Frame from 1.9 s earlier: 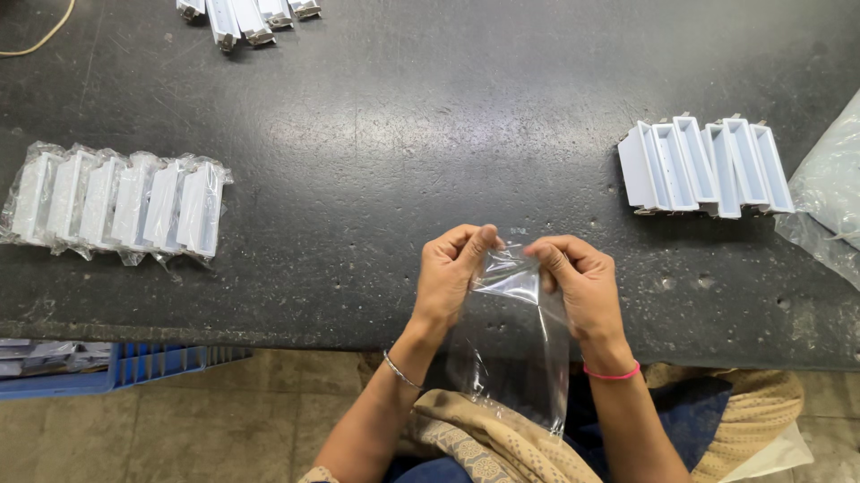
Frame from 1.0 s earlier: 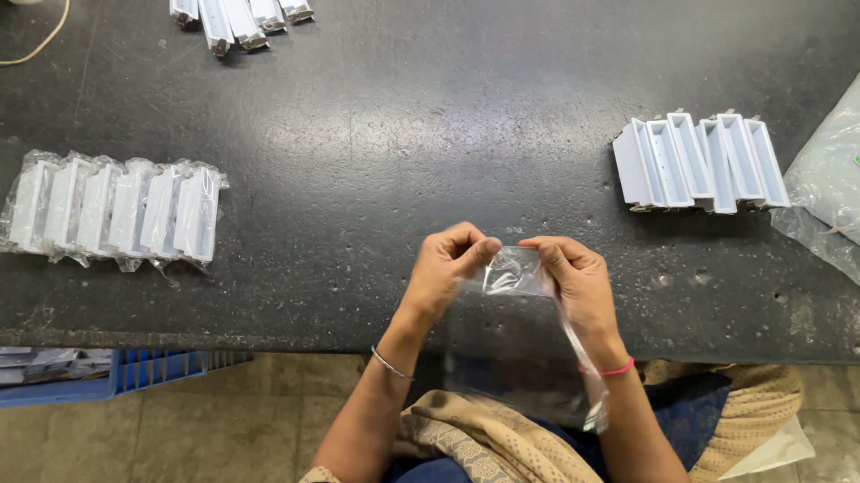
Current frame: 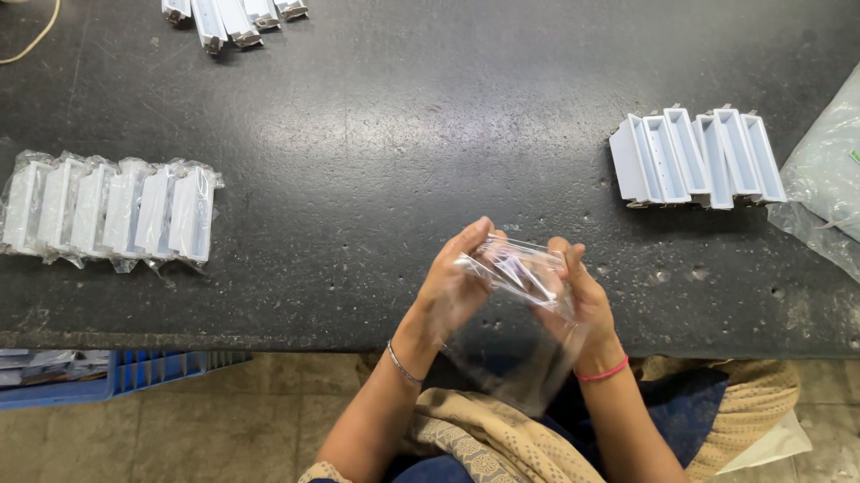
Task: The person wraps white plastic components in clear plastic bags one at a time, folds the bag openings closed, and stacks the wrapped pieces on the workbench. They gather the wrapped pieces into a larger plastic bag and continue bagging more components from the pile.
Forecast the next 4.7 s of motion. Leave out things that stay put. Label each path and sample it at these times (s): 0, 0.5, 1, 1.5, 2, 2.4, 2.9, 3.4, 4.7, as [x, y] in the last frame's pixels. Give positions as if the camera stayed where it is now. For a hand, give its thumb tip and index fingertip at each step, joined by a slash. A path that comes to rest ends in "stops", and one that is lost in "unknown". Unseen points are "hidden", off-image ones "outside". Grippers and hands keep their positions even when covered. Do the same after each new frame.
small clear plastic bag: [513, 319] [511, 324] [571, 261] [451, 219] [453, 224] [445, 228] [448, 229] [463, 217] [457, 229]
white rectangular plastic component: [632, 161] [632, 161] [632, 161] [632, 161] [632, 161] [628, 157] [536, 276] [490, 233] [439, 230]
left hand: [479, 222]/[491, 242] [533, 263]/[540, 283] [539, 315]/[541, 331] [402, 200]/[397, 196] [467, 265]/[469, 213] [465, 229]/[464, 208] [480, 226]/[481, 205] [512, 252]/[522, 227] [509, 284]/[517, 256]
right hand: [581, 244]/[562, 275] [530, 325]/[518, 309] [524, 230]/[568, 190] [468, 298]/[475, 226] [479, 275]/[470, 228] [617, 186]/[638, 177] [568, 277]/[565, 275] [508, 277]/[504, 255] [504, 273]/[492, 260]

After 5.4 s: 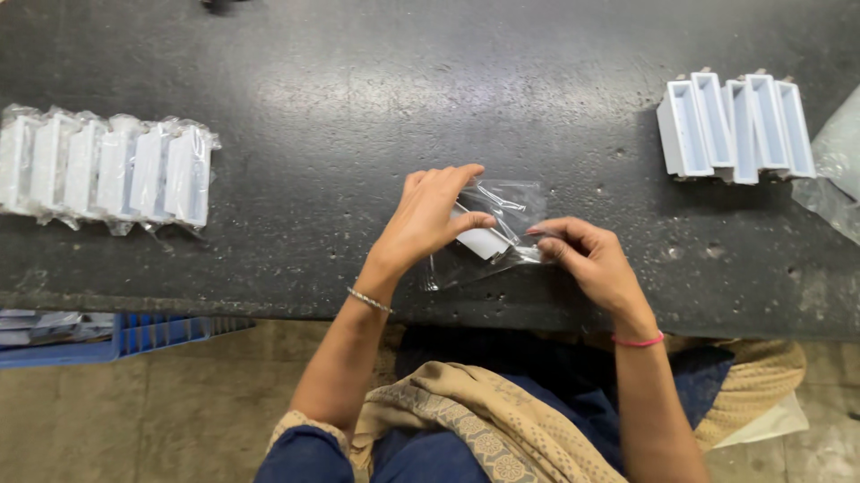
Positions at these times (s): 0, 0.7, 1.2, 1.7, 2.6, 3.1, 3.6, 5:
small clear plastic bag: [484, 232] [508, 216] [484, 223] [481, 266] [509, 258] [520, 257] [512, 236] [519, 247]
white rectangular plastic component: [476, 237] [495, 232] [494, 243] [506, 286] [508, 272] [517, 269] [503, 244] [519, 253]
left hand: [496, 224]/[480, 168] [519, 209]/[511, 200] [428, 154]/[421, 141] [503, 178]/[518, 163] [526, 230]/[510, 220] [532, 247]/[511, 215] [518, 241]/[499, 194] [508, 258]/[528, 227]
right hand: [544, 245]/[534, 234] [554, 250]/[557, 215] [529, 235]/[525, 213] [531, 256]/[520, 238] [542, 254]/[532, 233] [546, 258]/[538, 233] [551, 249]/[559, 199] [536, 230]/[528, 211]

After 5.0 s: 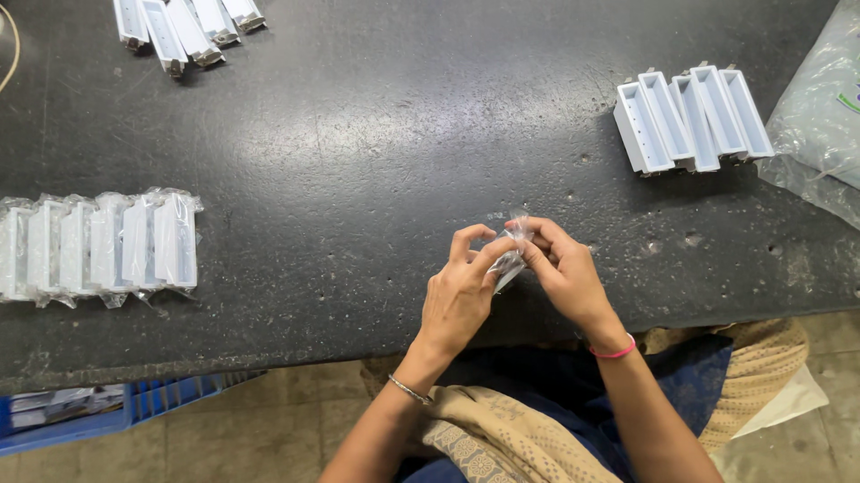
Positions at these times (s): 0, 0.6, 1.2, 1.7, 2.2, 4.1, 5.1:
small clear plastic bag: [505, 262] [497, 259] [491, 261] [493, 262] [411, 240] hidden [221, 232]
white rectangular plastic component: [501, 270] [493, 264] [487, 265] [491, 265] [410, 243] hidden [220, 234]
left hand: [496, 274]/[510, 242] [483, 266]/[507, 239] [482, 265]/[503, 240] [501, 260]/[508, 234] [439, 217]/[436, 193] unknown
right hand: [520, 242]/[510, 225] [523, 241]/[508, 228] [516, 242]/[503, 230] [531, 237]/[529, 222] [547, 234]/[531, 201] [764, 200]/[791, 183] [680, 247]/[676, 246]

